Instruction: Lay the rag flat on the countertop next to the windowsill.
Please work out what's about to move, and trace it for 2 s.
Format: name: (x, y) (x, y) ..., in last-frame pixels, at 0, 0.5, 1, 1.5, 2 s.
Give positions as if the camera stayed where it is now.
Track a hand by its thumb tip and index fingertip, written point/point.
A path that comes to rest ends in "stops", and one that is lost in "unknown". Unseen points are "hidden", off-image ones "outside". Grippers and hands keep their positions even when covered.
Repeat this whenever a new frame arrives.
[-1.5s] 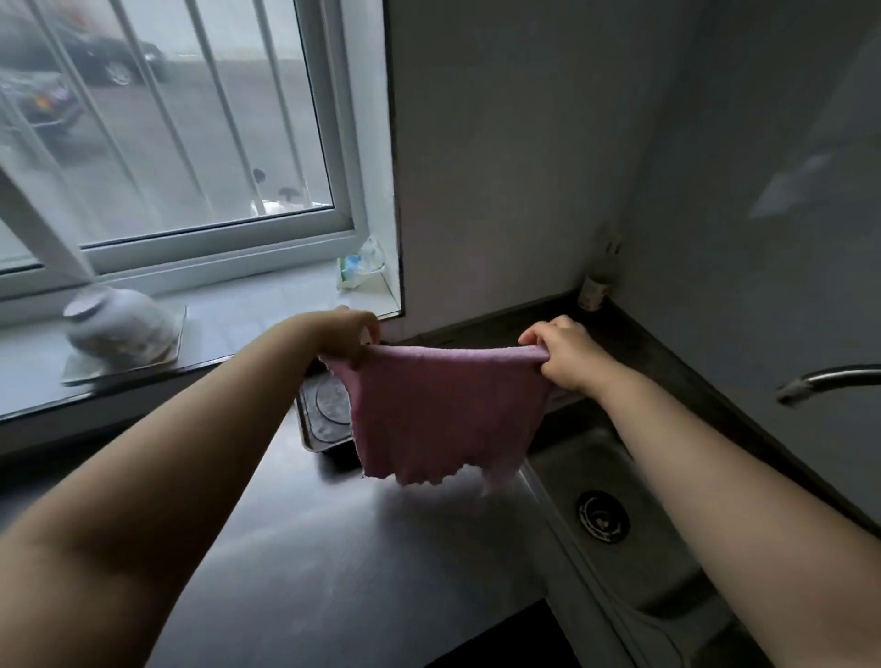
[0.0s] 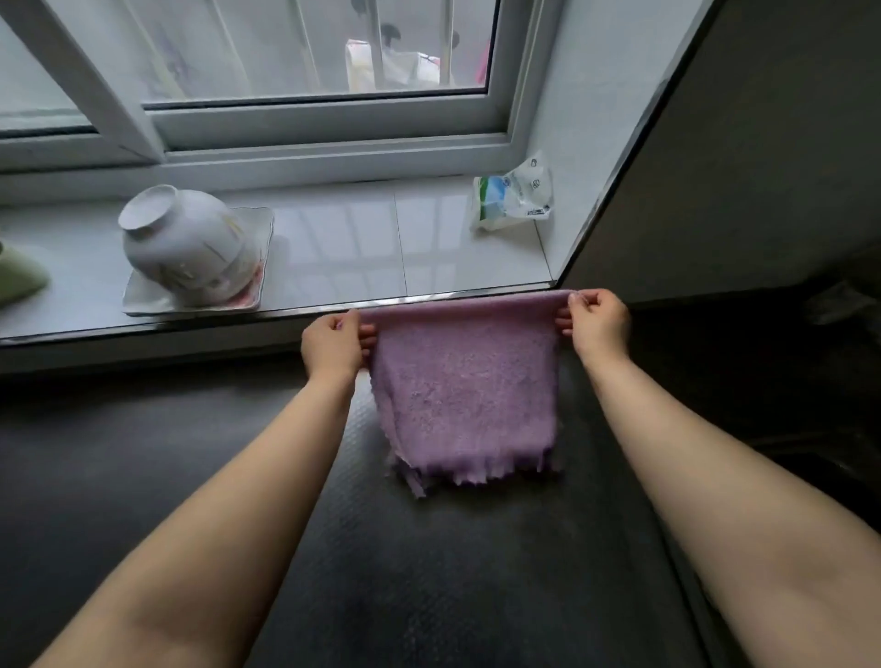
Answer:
pink rag: (468, 388) (467, 391) (475, 417) (478, 411) (472, 408)
left hand: (353, 316)/(365, 326) (381, 334)/(361, 337) (433, 431)/(399, 393) (426, 384)/(421, 344) (458, 444)/(447, 431)
right hand: (576, 298)/(572, 301) (525, 323)/(548, 316) (529, 406)/(545, 400) (526, 363)/(510, 337) (503, 430)/(512, 416)

